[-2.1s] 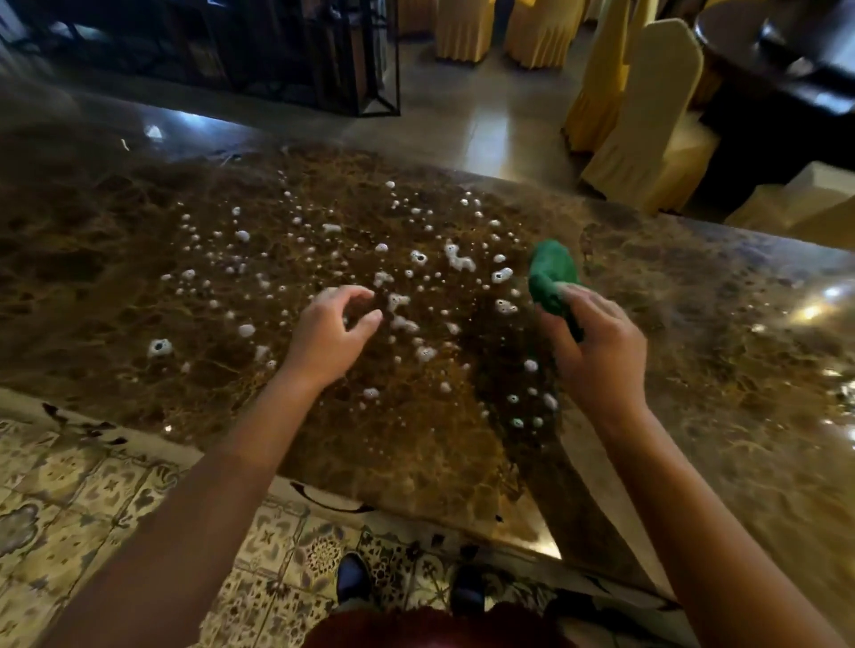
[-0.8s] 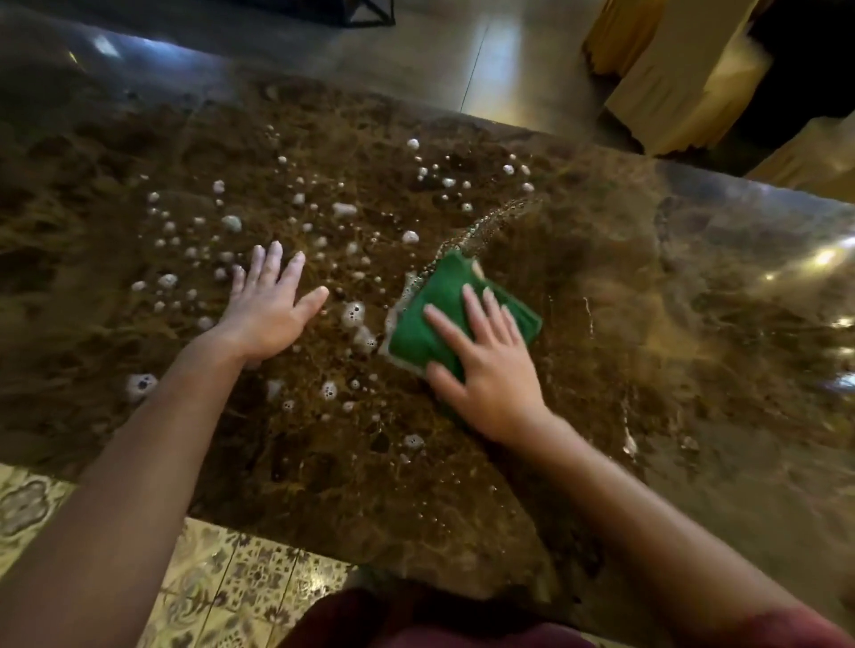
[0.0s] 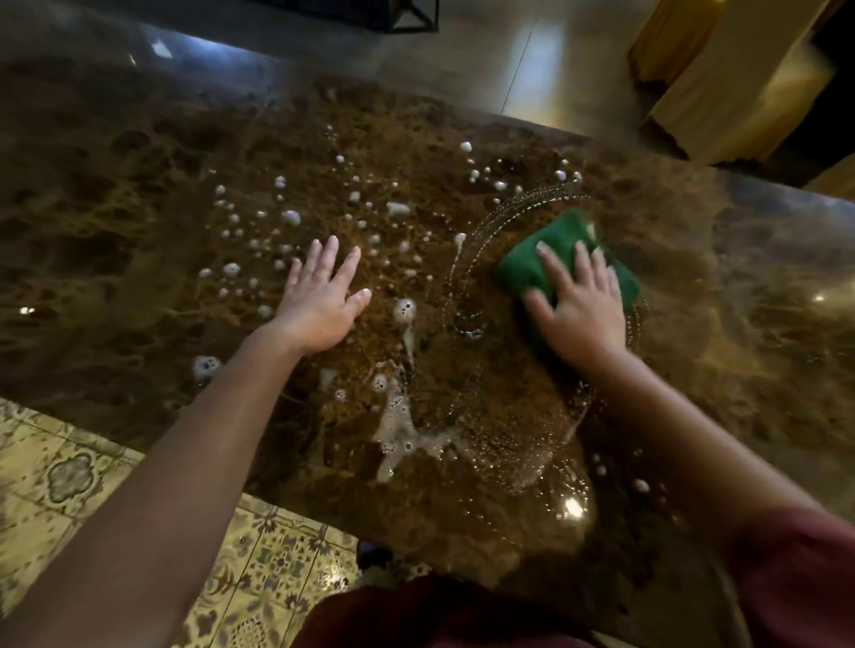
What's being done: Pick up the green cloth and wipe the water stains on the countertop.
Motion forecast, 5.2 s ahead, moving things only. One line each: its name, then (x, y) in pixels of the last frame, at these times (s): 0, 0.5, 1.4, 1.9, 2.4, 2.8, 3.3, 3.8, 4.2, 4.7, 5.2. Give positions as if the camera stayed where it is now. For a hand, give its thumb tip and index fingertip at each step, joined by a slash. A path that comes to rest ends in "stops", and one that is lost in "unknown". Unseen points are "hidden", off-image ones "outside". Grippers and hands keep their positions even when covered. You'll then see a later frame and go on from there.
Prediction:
green cloth: (566, 271) (502, 354) (651, 422) (571, 366) (410, 327) (372, 374) (424, 245) (321, 193) (237, 288) (244, 155) (385, 305)
left hand: (366, 288)/(354, 249) (363, 290)/(354, 247) (371, 288)/(358, 247) (370, 292)/(356, 248) (352, 282)/(348, 244) (233, 294)/(189, 247) (226, 296)/(189, 245) (185, 285)/(143, 241) (158, 273)/(147, 236) (151, 278)/(149, 237) (150, 274)/(149, 237)
right hand: (526, 287)/(542, 243) (470, 386)/(484, 331) (606, 426)/(647, 390) (531, 379)/(567, 340) (378, 358)/(401, 308) (321, 416)/(358, 359) (388, 264)/(421, 228) (293, 219)/(312, 182) (208, 336)/(214, 288) (216, 185)/(228, 149) (355, 335)/(390, 296)

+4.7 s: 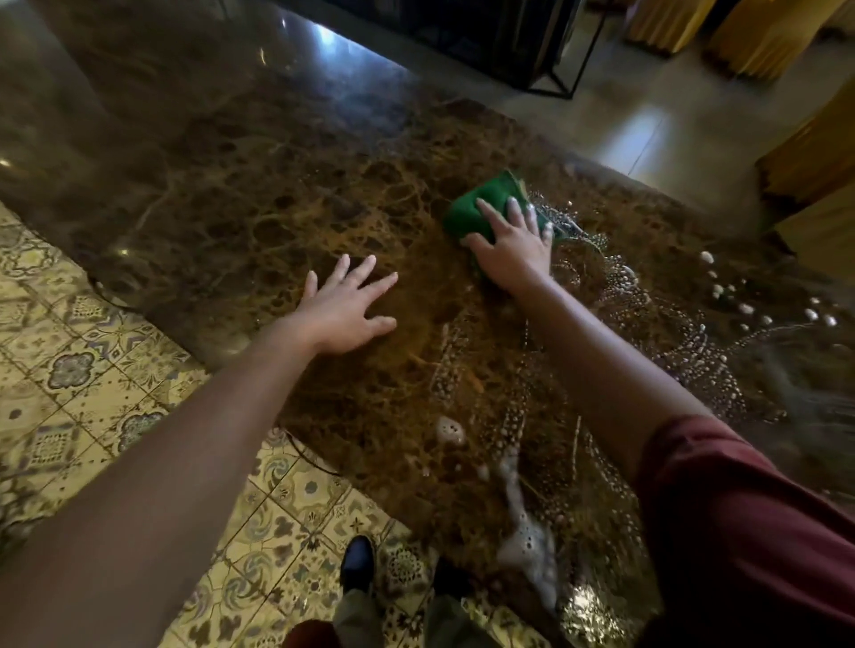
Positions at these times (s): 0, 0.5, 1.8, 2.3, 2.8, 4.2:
green cloth: (498, 216) (647, 419) (573, 403) (501, 379) (586, 255) outside
left hand: (393, 315)/(393, 272) (399, 313)/(395, 272) (405, 314)/(399, 267) (421, 317)/(413, 264) (438, 308)/(433, 254) (569, 304)/(552, 250)
right hand: (466, 238)/(479, 205) (613, 443)/(639, 405) (583, 436)/(597, 396) (462, 407)/(481, 366) (548, 261)/(570, 237) outside

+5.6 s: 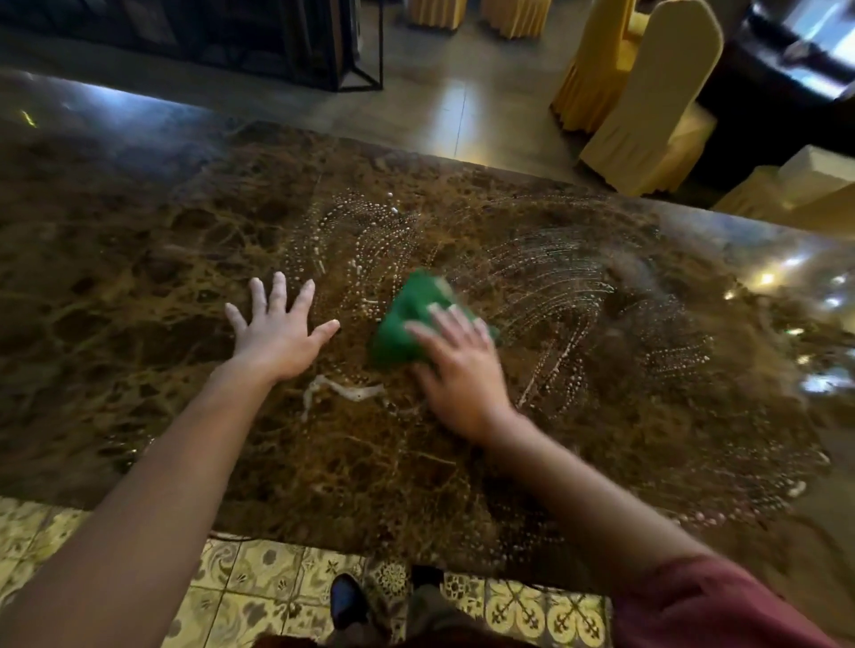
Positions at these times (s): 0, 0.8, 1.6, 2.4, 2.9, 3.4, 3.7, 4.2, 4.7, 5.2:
green cloth: (425, 323) (426, 398) (572, 352) (606, 367) (430, 478) (653, 452) (705, 502) (777, 497) (808, 506) outside
left hand: (333, 318)/(307, 282) (335, 318)/(306, 279) (334, 320)/(307, 282) (334, 319)/(307, 284) (335, 321)/(307, 285) (580, 377)/(563, 344) (717, 438)/(682, 437) (803, 449)/(764, 438) outside/(834, 456) outside
right hand: (419, 363)/(412, 323) (425, 444)/(415, 396) (558, 384)/(575, 348) (576, 384)/(603, 355) (438, 535)/(411, 487) (704, 419)/(645, 417) (787, 438)/(688, 449) outside/(800, 478) outside/(830, 437) outside

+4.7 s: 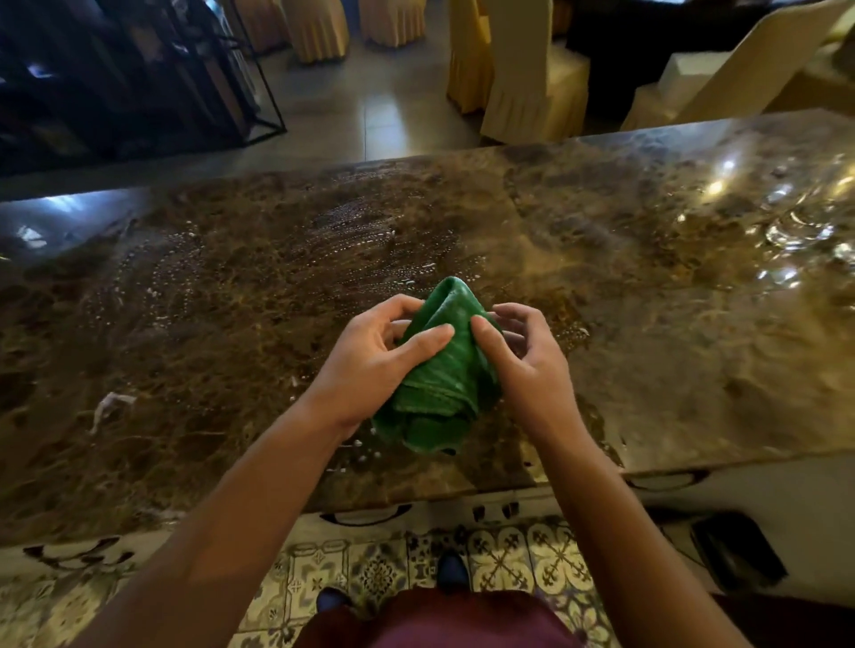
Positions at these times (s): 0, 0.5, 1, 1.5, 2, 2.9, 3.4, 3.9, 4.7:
green cloth: (441, 367) (506, 348) (625, 315) (604, 346) (489, 319) (344, 201) (275, 220) (156, 267) (110, 304)
left hand: (446, 332)/(445, 318) (501, 286)/(514, 283) (565, 293)/(589, 300) (328, 274)/(317, 246) (228, 273)/(222, 252) (159, 253)/(155, 236) (101, 275)/(79, 263) (11, 304)/(17, 303) (64, 313)/(64, 289)
right hand: (474, 322)/(488, 306) (565, 338)/(542, 331) (602, 380)/(610, 335) (573, 321)/(583, 290) (453, 292)/(485, 271) (311, 185)/(316, 166) (242, 214)/(241, 194) (116, 278)/(96, 262) (122, 319)/(132, 290)

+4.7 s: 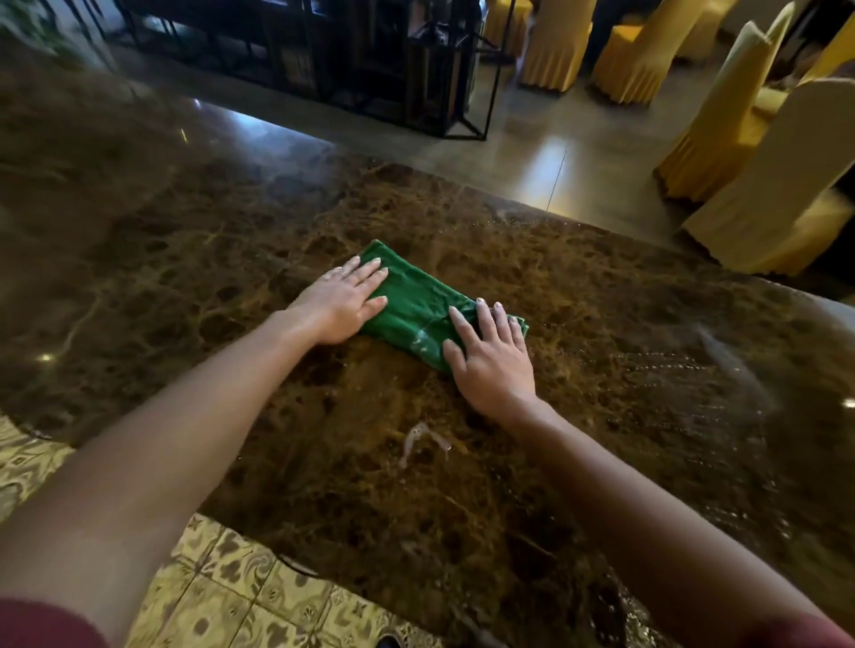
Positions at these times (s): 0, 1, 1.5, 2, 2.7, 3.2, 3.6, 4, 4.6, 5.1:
green cloth: (427, 310) (582, 558) (794, 633) outside (853, 588) (805, 494) (675, 384) (585, 365) (497, 388) (499, 480)
left hand: (384, 298)/(382, 268) outside outside outside (571, 439)/(528, 386) (535, 401)/(493, 352) (526, 390)/(497, 352) (389, 357)/(352, 324) stops
right hand: (447, 339)/(455, 305) (616, 466)/(598, 427) (735, 526)/(748, 446) outside outside (794, 461)/(835, 454) (656, 363)/(670, 334) (559, 349)/(569, 317) (470, 382)/(465, 353) (486, 463)/(482, 433)

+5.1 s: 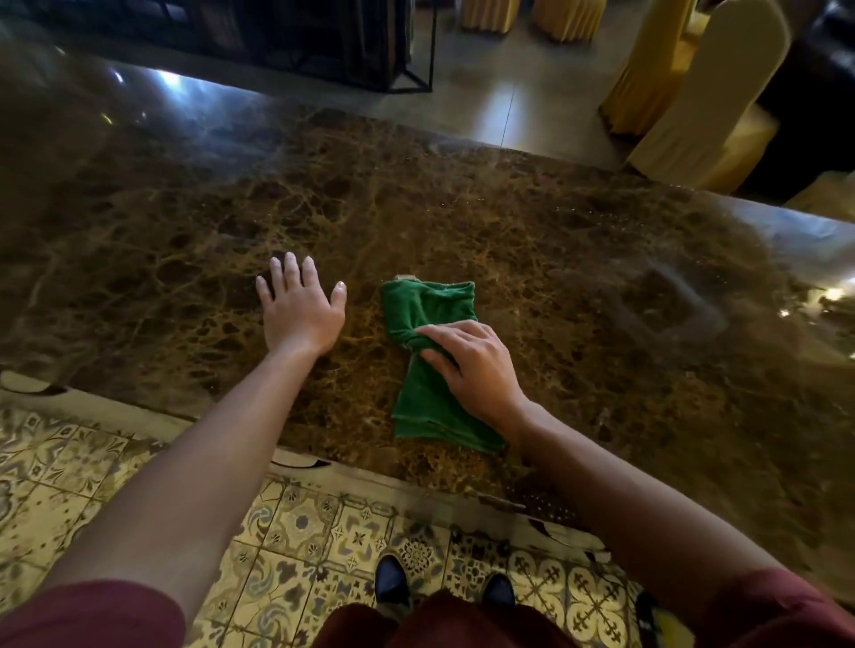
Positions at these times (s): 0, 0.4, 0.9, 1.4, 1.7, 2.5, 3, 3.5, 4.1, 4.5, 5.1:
green cloth: (438, 361) (459, 408) (541, 302) (692, 216) (634, 219) (402, 274) (419, 441) (565, 519) (698, 359) (694, 290) (628, 237)
left hand: (339, 283)/(303, 258) (357, 272)/(356, 271) (564, 294)/(543, 275) (505, 225)/(500, 215) (328, 240)/(300, 224) (291, 235)/(275, 229) (331, 256)/(327, 247) (402, 265)/(390, 244) (437, 245)/(425, 230) (393, 232)/(389, 225) (385, 238)/(379, 227)
right hand: (426, 347)/(422, 326) (465, 354)/(456, 343) (605, 300)/(605, 316) (673, 222)/(699, 208) (600, 217)/(620, 216) (390, 315)/(386, 275) (423, 496)/(405, 453) (570, 534)/(554, 503) (714, 350)/(724, 333) (718, 262)/(726, 266) (601, 240)/(636, 224)

